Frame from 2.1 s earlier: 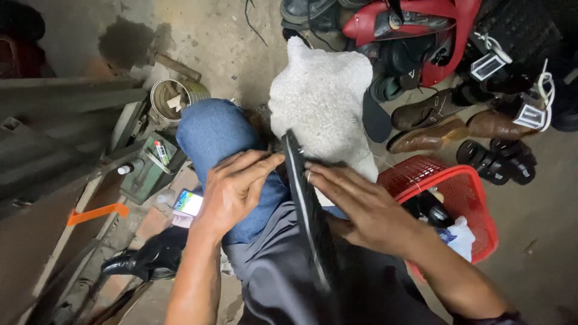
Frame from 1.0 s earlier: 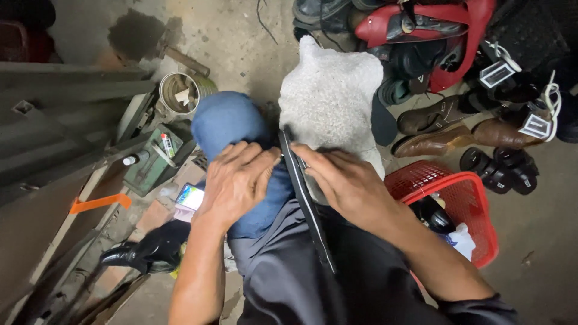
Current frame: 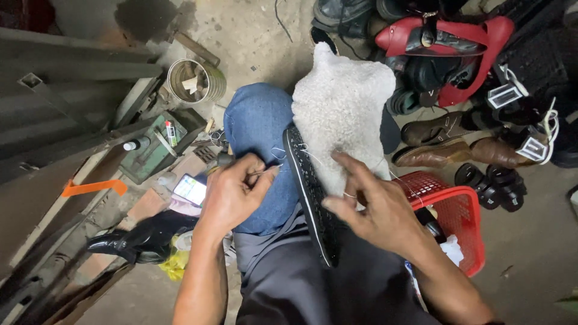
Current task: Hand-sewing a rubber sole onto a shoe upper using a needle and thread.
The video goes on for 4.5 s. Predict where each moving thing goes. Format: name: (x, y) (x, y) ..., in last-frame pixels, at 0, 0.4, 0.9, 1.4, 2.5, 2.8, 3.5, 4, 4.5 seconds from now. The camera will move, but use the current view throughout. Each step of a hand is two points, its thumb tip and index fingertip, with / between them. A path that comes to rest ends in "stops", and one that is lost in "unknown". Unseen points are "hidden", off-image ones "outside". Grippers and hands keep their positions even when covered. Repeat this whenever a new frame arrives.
black rubber sole with white stitching: (311, 194) (316, 191) (322, 194) (324, 194) (330, 190) (319, 187) (314, 185) (323, 184) (338, 184)
wooden-handled sewing awl: (253, 179) (273, 178) (273, 186) (303, 163) (254, 165) (108, 244) (263, 180) (300, 182) (313, 188)
white thread: (279, 159) (293, 160) (288, 161) (240, 171) (286, 150) (192, 180) (274, 150) (236, 169) (247, 165)
left hand: (275, 173)/(262, 179) (294, 178)/(292, 172) (279, 171)/(265, 189) (304, 155)/(305, 144) (245, 191)/(248, 184) (54, 229)/(63, 240) (279, 168)/(270, 144) (296, 172)/(307, 156) (307, 173)/(317, 162)
right hand: (326, 203)/(334, 157) (311, 186)/(313, 140) (327, 186)/(323, 150) (322, 211)/(326, 174) (341, 216)/(333, 178) (330, 206)/(329, 176) (321, 160)/(318, 152) (402, 157)/(390, 173) (383, 202)/(372, 188)

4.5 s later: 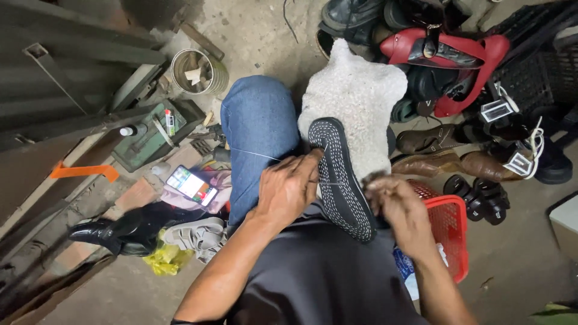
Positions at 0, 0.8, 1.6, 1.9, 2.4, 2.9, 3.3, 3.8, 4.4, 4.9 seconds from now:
black rubber sole with white stitching: (341, 180) (407, 157) (409, 156) (406, 166) (346, 198) (335, 214) (336, 214) (323, 198) (332, 191) (338, 186)
wooden-handled sewing awl: (316, 182) (313, 158) (337, 150) (334, 152) (326, 161) (318, 170) (320, 167) (295, 160) (269, 173) (275, 176)
white thread: (255, 153) (259, 161) (259, 161) (259, 161) (259, 161) (259, 161) (336, 166) (297, 159) (285, 164) (298, 160)
left hand: (311, 167)/(322, 157) (309, 165)/(313, 149) (326, 175)/(343, 158) (313, 173)/(338, 161) (303, 163)/(325, 162) (308, 170)/(322, 169) (310, 169)/(321, 172) (305, 168)/(289, 164) (290, 177)/(267, 177) (291, 173)/(279, 177)
right hand: (384, 200)/(373, 186) (388, 165)/(397, 153) (396, 168)/(394, 161) (381, 177)/(386, 175) (353, 227)/(349, 173) (344, 177)/(345, 175) (347, 175)/(337, 163) (333, 171)/(311, 148) (357, 208)/(351, 202) (356, 230)/(361, 192)

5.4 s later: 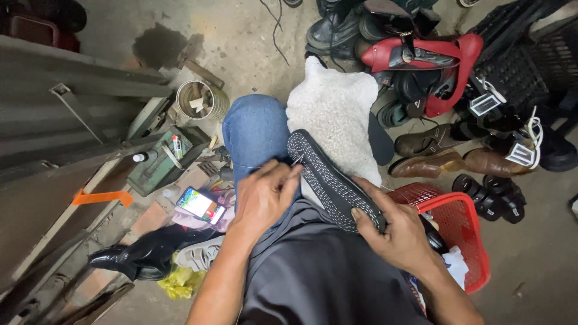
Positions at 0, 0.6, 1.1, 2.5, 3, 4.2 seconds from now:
black rubber sole with white stitching: (333, 183) (359, 185) (397, 198) (307, 170) (300, 156) (289, 165)
wooden-handled sewing awl: (294, 163) (268, 196) hidden (232, 196) (248, 156) (282, 171)
white thread: (298, 159) (298, 164) (174, 221) (262, 176) stops
left hand: (298, 172)/(290, 182) (290, 200)/(289, 199) outside (241, 201)/(238, 188) (256, 162)/(250, 148) unknown
right hand: (357, 214)/(354, 178) (378, 216)/(380, 179) (406, 227)/(416, 189) (320, 194)/(323, 161) (313, 181)/(312, 155) (423, 156)/(413, 133)

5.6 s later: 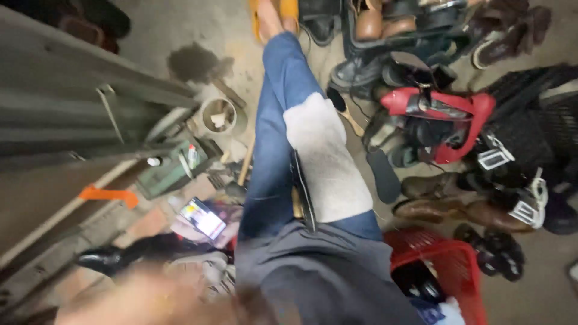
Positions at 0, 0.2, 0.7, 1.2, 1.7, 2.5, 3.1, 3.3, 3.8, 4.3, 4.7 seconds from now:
black rubber sole with white stitching: (304, 191) (304, 191) (319, 191) (380, 201) (382, 196) (332, 195) (307, 212) (307, 213) (308, 212) (331, 203) (349, 189)
wooden-handled sewing awl: (296, 197) (296, 197) (300, 193) (284, 197) (304, 192) (293, 174) (282, 191) (280, 190) (293, 196) (302, 188) (311, 183)
white thread: (264, 198) (264, 198) (264, 198) (264, 198) (264, 198) (264, 198) (264, 198) (264, 198) (325, 203) (281, 182) (281, 182)
left hand: (216, 206)/(202, 173) (259, 197)/(257, 190) (304, 195)/(298, 189) (285, 203)/(297, 191) (313, 193)/(316, 188) (296, 177)/(302, 176) (282, 195)/(289, 185) (278, 194)/(287, 184) (285, 201)/(294, 189) (295, 194)/(305, 182) (305, 189)/(315, 179)
right hand: outside/(509, 206) (509, 235)/(418, 206) (317, 211)/(326, 205) (395, 224)/(398, 222) (396, 220)/(388, 216) (332, 229)/(341, 200) (312, 195)/(312, 179) (332, 200)/(333, 203) (329, 261)/(325, 212) (354, 260)/(350, 229) (346, 214)/(361, 204)

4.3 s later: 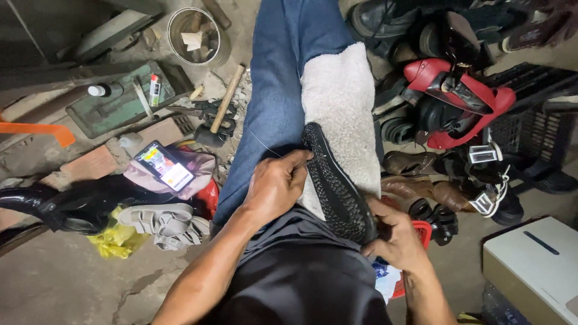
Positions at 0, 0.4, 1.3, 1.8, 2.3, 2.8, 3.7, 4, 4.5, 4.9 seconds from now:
black rubber sole with white stitching: (338, 185) (360, 172) (392, 159) (387, 162) (385, 164) (385, 166) (314, 196) (322, 200) (326, 201) (322, 193)
wooden-handled sewing awl: (305, 161) (320, 158) (341, 149) (346, 152) (345, 152) (345, 151) hidden hidden (317, 163) (307, 165)
white thread: (266, 146) (266, 146) (266, 146) (266, 146) (266, 146) (266, 146) (266, 146) (266, 146) (317, 170) (308, 168)
left hand: (299, 169)/(312, 155) (313, 167)/(325, 155) (328, 170)/(338, 159) (336, 173)/(344, 164) (336, 172)/(345, 164) (330, 171)/(339, 167) (302, 160)/(316, 162) (304, 164)/(316, 165) (309, 166)/(310, 170) (303, 164)/(303, 166)
right hand: (354, 252)/(351, 215) (347, 195)/(363, 185) (402, 166)/(399, 165) (393, 172)/(395, 166) (388, 175)/(392, 167) (381, 179)/(387, 170) (358, 215)/(363, 186) (349, 167)/(351, 153) (357, 182)/(348, 174) (333, 177)/(329, 154)

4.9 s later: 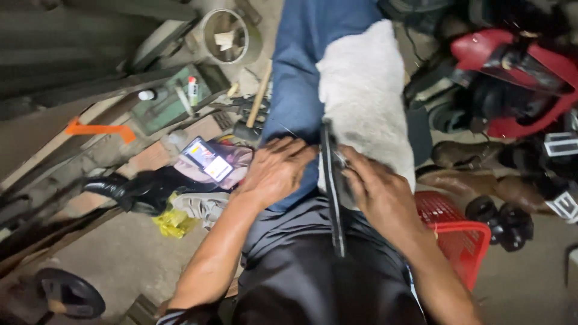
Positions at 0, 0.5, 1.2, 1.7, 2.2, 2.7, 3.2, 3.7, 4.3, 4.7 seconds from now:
black rubber sole with white stitching: (333, 188) (333, 194) (340, 192) (337, 193) (338, 194) (342, 195) (343, 195) (332, 196) stops
wooden-handled sewing awl: (318, 159) (307, 161) (305, 159) (283, 168) (286, 167) (313, 155) (325, 162) (343, 184) (348, 213) (303, 161)
white thread: (331, 160) (300, 158) (298, 144) (299, 149) (305, 150) (285, 147) (291, 139) (288, 159) (257, 162) (391, 166)
left hand: (312, 158)/(315, 160) (323, 163)/(294, 162) (299, 168)/(298, 165) (329, 166)/(314, 165) (321, 167)/(310, 165) (314, 160)/(323, 155) (320, 164)/(322, 166) (338, 195)/(352, 184) (348, 227)/(366, 207) (304, 168)/(310, 140)
right hand: (346, 172)/(340, 148) (345, 182)/(328, 159) (332, 185)/(344, 146) (336, 184)/(336, 147) (337, 185)/(337, 148) (342, 186)/(347, 164) (422, 194)/(415, 195) (358, 187)/(349, 173) (403, 195)/(381, 197) (449, 165)/(478, 140)

